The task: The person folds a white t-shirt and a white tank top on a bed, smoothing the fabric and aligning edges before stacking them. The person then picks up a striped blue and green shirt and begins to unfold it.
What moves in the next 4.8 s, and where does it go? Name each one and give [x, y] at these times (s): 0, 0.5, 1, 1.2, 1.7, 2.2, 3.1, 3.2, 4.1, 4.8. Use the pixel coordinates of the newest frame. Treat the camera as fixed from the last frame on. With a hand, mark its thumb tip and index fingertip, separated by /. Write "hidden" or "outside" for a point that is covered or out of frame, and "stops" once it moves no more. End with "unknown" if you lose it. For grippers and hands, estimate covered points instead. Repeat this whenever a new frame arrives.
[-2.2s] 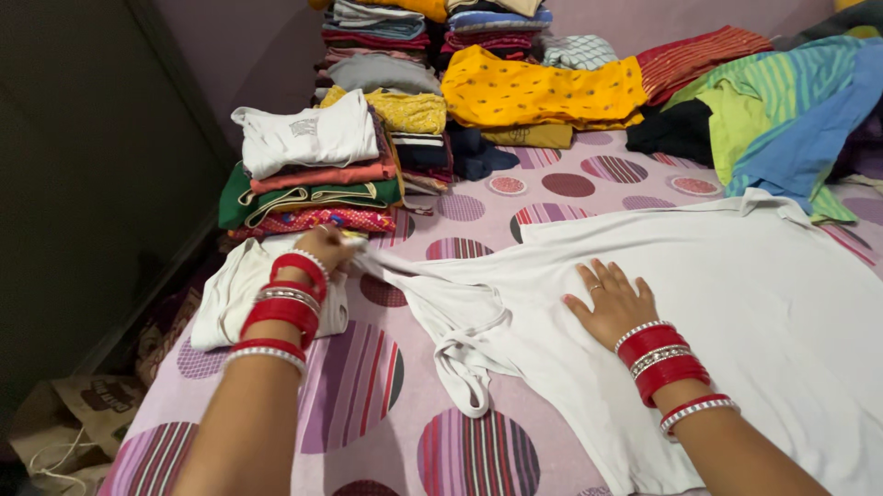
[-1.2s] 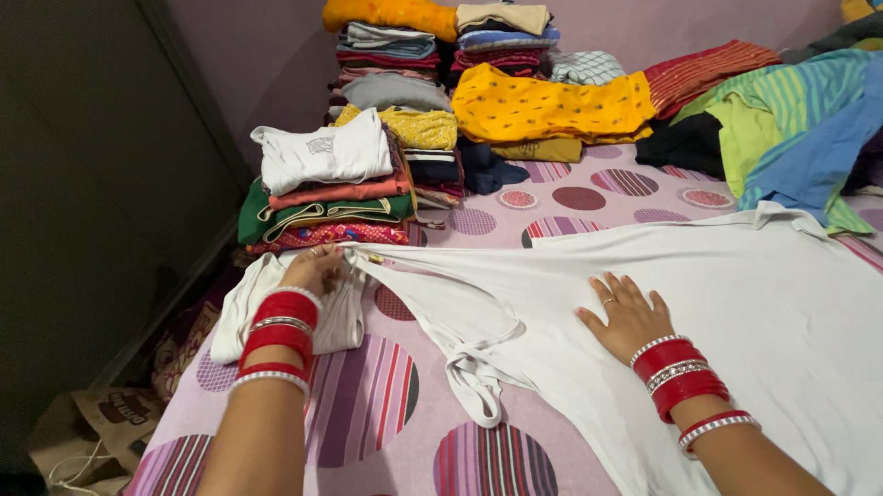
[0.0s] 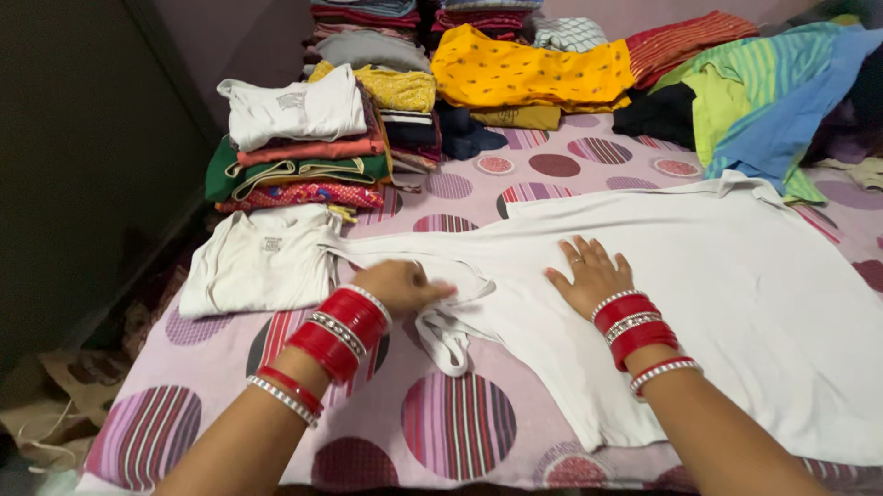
white tank top: [660, 289] [654, 291] [642, 288] [643, 287] [647, 293] [649, 293] [639, 290] [646, 295] [634, 238] [681, 258]
left hand: [446, 294]/[415, 296] [332, 273]/[348, 257] [303, 241]/[312, 247] [327, 276]/[333, 277] [352, 318]/[356, 300] [309, 270]/[305, 258] [332, 315]/[317, 271] [431, 330]/[432, 276] [478, 216]/[479, 217] outside/[432, 5]
right hand: [548, 274]/[564, 241] [552, 275]/[569, 242] [554, 275]/[569, 244] [555, 274]/[570, 243] [556, 277]/[571, 245] [555, 278]/[570, 249] [548, 305]/[562, 269] [552, 309]/[563, 269] [852, 313]/[833, 287] outside

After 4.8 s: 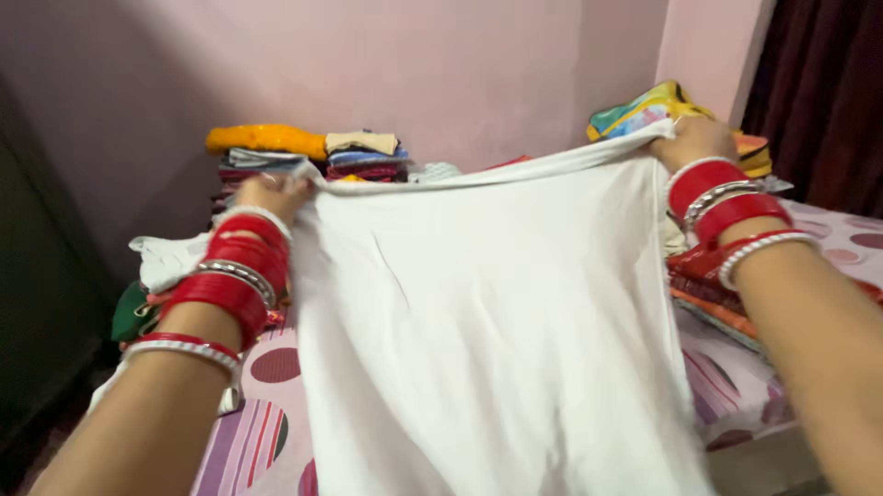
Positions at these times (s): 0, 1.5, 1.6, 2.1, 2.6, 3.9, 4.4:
white tank top: [490, 324] [480, 376] [486, 376] [502, 364] [510, 373] [485, 355] [484, 353]
left hand: [311, 183]/[301, 185] [400, 320]/[388, 309] [400, 323]/[389, 309] [399, 340]/[352, 310] [380, 367]/[384, 375] [291, 335]/[269, 355] [337, 414]/[312, 396]
right hand: [651, 144]/[668, 132] [548, 342]/[534, 319] [558, 310]/[573, 291] [414, 343]/[428, 319] [416, 348]/[428, 324] [418, 352]/[432, 326] [422, 358]/[431, 332]

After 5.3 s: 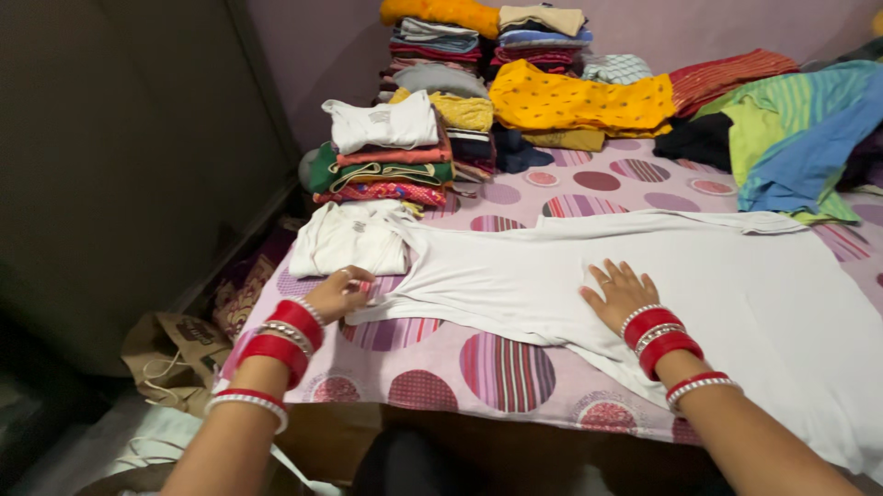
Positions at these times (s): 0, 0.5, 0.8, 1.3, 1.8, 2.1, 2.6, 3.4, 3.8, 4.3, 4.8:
white tank top: [655, 289] [656, 289] [654, 294] [653, 294] [658, 298] [621, 292] [628, 299] [595, 286] [594, 277] [590, 287] [586, 284]
left hand: [367, 298]/[368, 282] [361, 287]/[349, 281] [343, 276]/[338, 270] [342, 306]/[344, 294] [549, 380]/[567, 355] [599, 364]/[601, 347] [569, 360]/[575, 345] [535, 289]/[532, 288] [540, 287]/[535, 285] [542, 295]/[535, 295] [542, 278]/[536, 276]
right hand: [582, 292]/[594, 267] [584, 295]/[595, 271] [584, 297]/[594, 273] [585, 299]/[596, 273] [580, 304]/[591, 280] [618, 354]/[609, 330] outside outside [881, 340]/outside outside [834, 305]/[831, 293]

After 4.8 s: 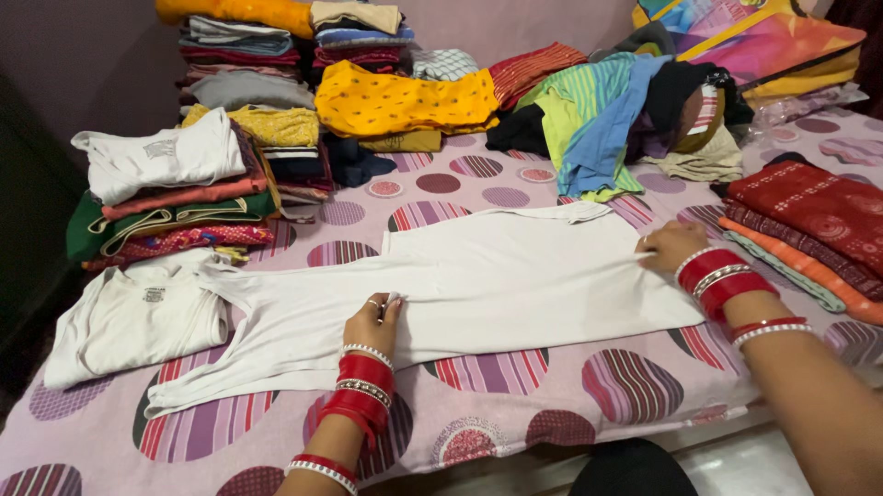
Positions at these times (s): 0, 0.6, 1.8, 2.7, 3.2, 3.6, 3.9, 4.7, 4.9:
white tank top: [444, 292] [446, 295] [465, 307] [453, 302] [419, 316] [421, 309] [443, 309] [448, 313] [454, 309]
left hand: [395, 300]/[390, 298] [401, 314]/[388, 285] [417, 245]/[387, 237] [400, 215]/[397, 213] [390, 287]/[403, 273] [397, 305]/[415, 293] [454, 273]/[448, 261] [455, 280]/[431, 256] [444, 282]/[431, 256]
right hand: [643, 266]/[640, 255] [555, 277]/[555, 241] [564, 221]/[572, 200] [586, 193]/[584, 188] [651, 234]/[643, 227] [674, 249]/[663, 244] [496, 272]/[495, 247] [496, 261]/[510, 225] [469, 277]/[475, 251]

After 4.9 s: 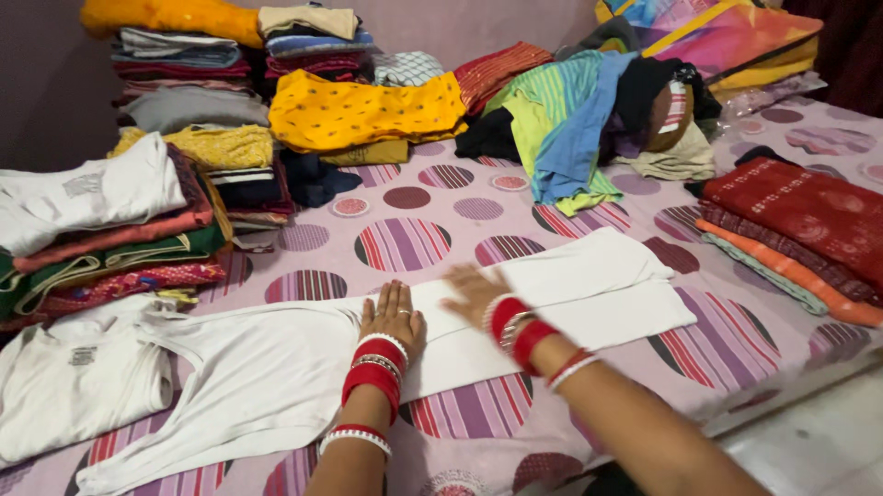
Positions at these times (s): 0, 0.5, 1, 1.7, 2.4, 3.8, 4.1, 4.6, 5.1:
white tank top: [430, 340] [430, 338] [320, 374] [328, 372] [414, 347] [388, 354] [348, 355] [373, 363] [395, 355]
left hand: [416, 313]/[402, 284] [422, 312]/[404, 287] [400, 298]/[413, 302] [208, 366]/[189, 355] [333, 351]/[330, 312] [315, 330]/[284, 307] [436, 282]/[442, 272] [474, 268]/[464, 262] [383, 325]/[376, 319]
right hand: [444, 303]/[449, 273] [614, 266]/[647, 263] [431, 300]/[423, 282] [424, 325]/[443, 319] [503, 281]/[518, 255] [506, 306]/[520, 297] [496, 312]/[521, 290] [526, 308]/[533, 305] [519, 320]/[522, 297]

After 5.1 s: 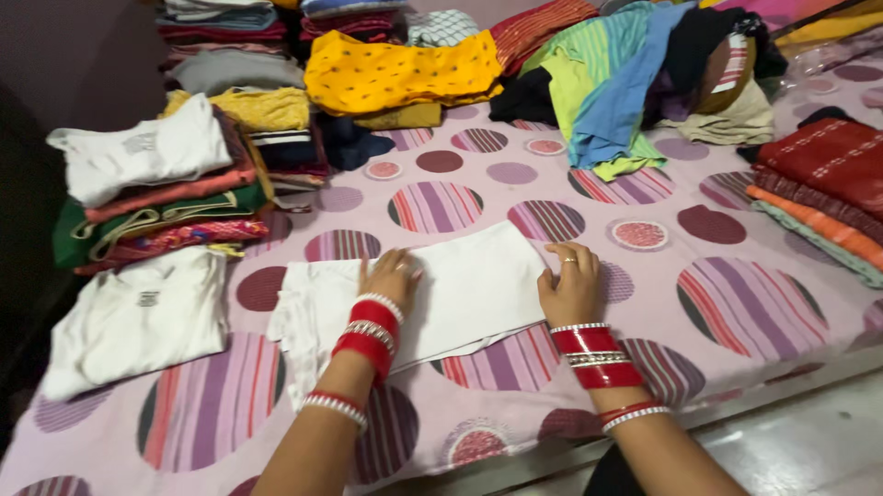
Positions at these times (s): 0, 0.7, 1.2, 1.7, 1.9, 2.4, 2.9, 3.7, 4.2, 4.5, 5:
white tank top: [428, 303] [431, 303] [386, 308] [362, 327] [354, 323] [343, 324] [376, 318] [375, 318] [229, 226] [214, 222] [366, 197]
left hand: [417, 275]/[410, 270] [382, 293]/[349, 266] [443, 318]/[422, 288] [439, 345]/[430, 326] [434, 349]/[424, 319] [291, 308]/[270, 293] [321, 286]/[285, 269] [337, 297]/[346, 301] [165, 196]/[173, 185] [161, 188]/[174, 178] [319, 129]/[339, 126]
right hand: [549, 273]/[553, 250] [507, 256]/[525, 228] [472, 218]/[482, 233] [332, 278]/[334, 265] [356, 301]/[356, 278] [345, 334]/[350, 285] [431, 266]/[443, 249] [450, 262]/[440, 255] [435, 260]/[428, 252] [407, 266]/[409, 255] [363, 256]/[351, 248]

